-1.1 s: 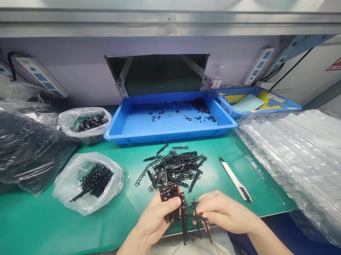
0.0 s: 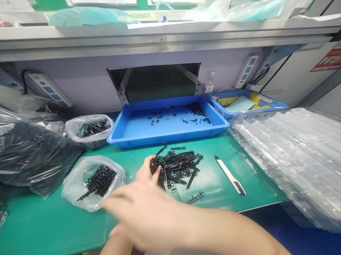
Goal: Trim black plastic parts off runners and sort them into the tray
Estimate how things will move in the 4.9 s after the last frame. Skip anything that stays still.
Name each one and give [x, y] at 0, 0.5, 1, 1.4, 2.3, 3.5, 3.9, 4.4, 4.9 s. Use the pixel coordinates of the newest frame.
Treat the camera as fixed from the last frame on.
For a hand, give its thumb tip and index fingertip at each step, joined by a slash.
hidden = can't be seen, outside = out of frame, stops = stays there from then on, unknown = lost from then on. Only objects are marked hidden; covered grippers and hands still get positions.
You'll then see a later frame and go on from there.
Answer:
white and black utility knife: [230, 175] [225, 172] [216, 189] [196, 191] [186, 215] [182, 215] [182, 223] [209, 171] [208, 174]
black perforated plastic strip: [195, 198] [195, 198] [195, 191] [185, 206] [175, 217] [174, 219] [173, 217] [169, 201] [177, 201]
left hand: [160, 165]/[156, 157] [175, 177]/[174, 169] [192, 199]/[190, 202] [188, 202]/[188, 210] [176, 206]/[179, 217] [176, 209]/[177, 219] [175, 206]/[176, 218] [169, 196]/[171, 205] [180, 203]/[173, 211]
right hand: [112, 227]/[115, 203] [219, 167]/[219, 161] [206, 185]/[204, 185] [189, 189]/[182, 188] outside/[192, 222] outside/[187, 225] [167, 254]/[185, 233] [202, 174]/[208, 169] [177, 195]/[173, 193]

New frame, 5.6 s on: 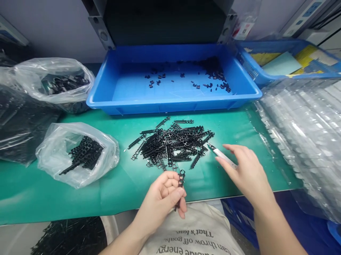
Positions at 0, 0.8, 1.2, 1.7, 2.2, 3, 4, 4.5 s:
white and black utility knife: [224, 157] [203, 190] [201, 189] [188, 191] [186, 192] [202, 189] [195, 145] [219, 162]
black perforated plastic strip: [180, 186] [180, 183] [179, 184] [178, 184] [178, 184] [178, 181] [158, 185] [181, 178]
left hand: [183, 186]/[181, 181] [183, 189]/[178, 185] [182, 189]/[177, 185] [179, 189]/[177, 186] [179, 188]/[177, 187] [179, 186]/[177, 183] [169, 176]/[176, 184] [183, 174]/[191, 157]
right hand: [217, 158]/[219, 151] [202, 191]/[188, 180] [194, 187]/[190, 191] [189, 194]/[179, 179] [187, 194]/[177, 178] [192, 186]/[186, 175] [189, 144]/[190, 141] [202, 156]/[200, 162]

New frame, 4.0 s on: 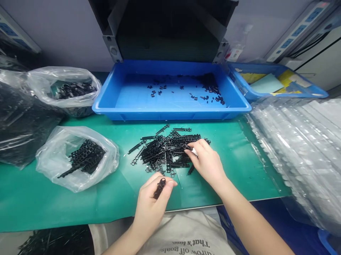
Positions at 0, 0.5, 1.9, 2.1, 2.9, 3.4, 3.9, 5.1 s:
white and black utility knife: [194, 152] [215, 167] [184, 184] [184, 184] [191, 167] [200, 187] [187, 187] [199, 156]
black perforated plastic strip: [159, 188] [181, 182] [165, 181] [165, 181] [149, 182] [166, 181] [164, 183] [160, 183]
black perforated plastic strip: hidden [191, 169] [178, 176] [178, 176] hidden hidden hidden hidden
black perforated plastic strip: hidden hidden hidden hidden [178, 165] [181, 181] [179, 179] hidden
left hand: [170, 180]/[176, 188] [183, 178]/[190, 163] [178, 179]/[176, 184] [177, 178]/[176, 183] [159, 175]/[157, 185] [180, 183]/[177, 182] [178, 184]/[175, 183] [171, 180]/[169, 185]
right hand: [188, 151]/[189, 148] [200, 162]/[199, 167] [188, 187]/[179, 174] [187, 187]/[179, 175] [189, 168]/[186, 164] [191, 181]/[184, 174] [187, 190]/[179, 178] [193, 154]/[192, 150]

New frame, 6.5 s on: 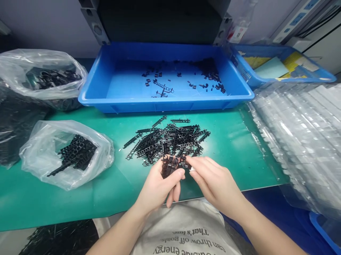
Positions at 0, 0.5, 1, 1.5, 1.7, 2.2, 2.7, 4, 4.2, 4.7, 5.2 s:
white and black utility knife: [191, 169] [191, 171] [188, 172] [196, 162] [189, 152] [188, 157] [205, 182] [182, 176] [183, 175] [199, 148] [205, 151]
black perforated plastic strip: [169, 167] [169, 168] [169, 168] [168, 171] [161, 173] [150, 172] [163, 172] [163, 174] [164, 174] [159, 177] [152, 169]
black perforated plastic strip: hidden hidden hidden hidden hidden [172, 153] [176, 166] [174, 170] [174, 170] hidden hidden
left hand: [182, 168]/[179, 174] [184, 169]/[180, 178] [185, 169]/[177, 174] [180, 169]/[178, 174] [173, 172]/[174, 169] [163, 165]/[163, 169] [179, 174]/[174, 181] [179, 175]/[177, 189] [178, 174]/[178, 186] [171, 174]/[175, 185] [166, 165]/[167, 165]
right hand: [193, 172]/[183, 159] [192, 173]/[182, 161] [190, 175]/[182, 162] [192, 162]/[186, 152] [180, 150]/[181, 148] [177, 154]/[173, 151] [191, 175]/[180, 165] [184, 178]/[175, 166] [184, 178]/[176, 166] [194, 148]/[191, 143] [193, 154]/[189, 153]

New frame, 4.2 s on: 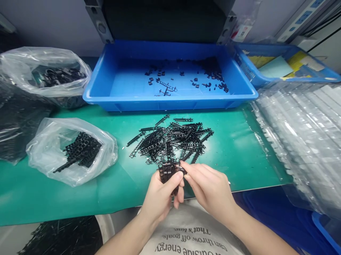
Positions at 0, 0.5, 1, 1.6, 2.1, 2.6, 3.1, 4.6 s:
white and black utility knife: [186, 174] [202, 147] [208, 150] [201, 169] [190, 177] [186, 176] [194, 170] [211, 174]
black perforated plastic strip: [168, 172] [164, 175] [157, 167] [166, 171] [165, 171] [164, 173] [162, 172] [163, 177]
black perforated plastic strip: hidden hidden [189, 151] [185, 164] [182, 169] [181, 168] hidden hidden
left hand: [182, 172]/[182, 184] [175, 172]/[179, 183] [170, 163]/[171, 164] [183, 172]/[179, 171] [181, 172]/[180, 170] [182, 173]/[178, 171] [177, 170]/[175, 182] [181, 176]/[180, 181]
right hand: [188, 176]/[180, 165] [197, 147]/[194, 142] [196, 152]/[193, 152] [195, 170]/[186, 160] [191, 178]/[182, 166] [189, 180]/[180, 166] [188, 165]/[184, 155] [193, 164]/[189, 167]

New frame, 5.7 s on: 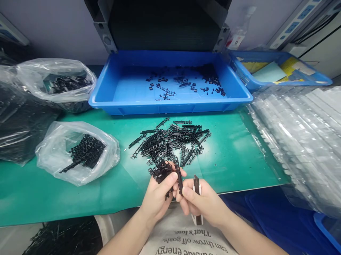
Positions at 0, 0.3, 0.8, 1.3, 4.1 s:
white and black utility knife: [197, 200] [201, 188] [191, 178] [191, 178] hidden
black perforated plastic strip: [162, 173] [165, 174] [167, 175] [168, 176] hidden
black perforated plastic strip: [180, 180] [178, 179] [182, 170] [183, 171] hidden
left hand: [177, 171]/[175, 170] [181, 175]/[178, 177] [182, 175]/[180, 172] [183, 175]/[180, 172] unknown
right hand: [180, 188]/[178, 202] [185, 185]/[187, 197] [195, 181]/[182, 168] [194, 181]/[183, 169] unknown

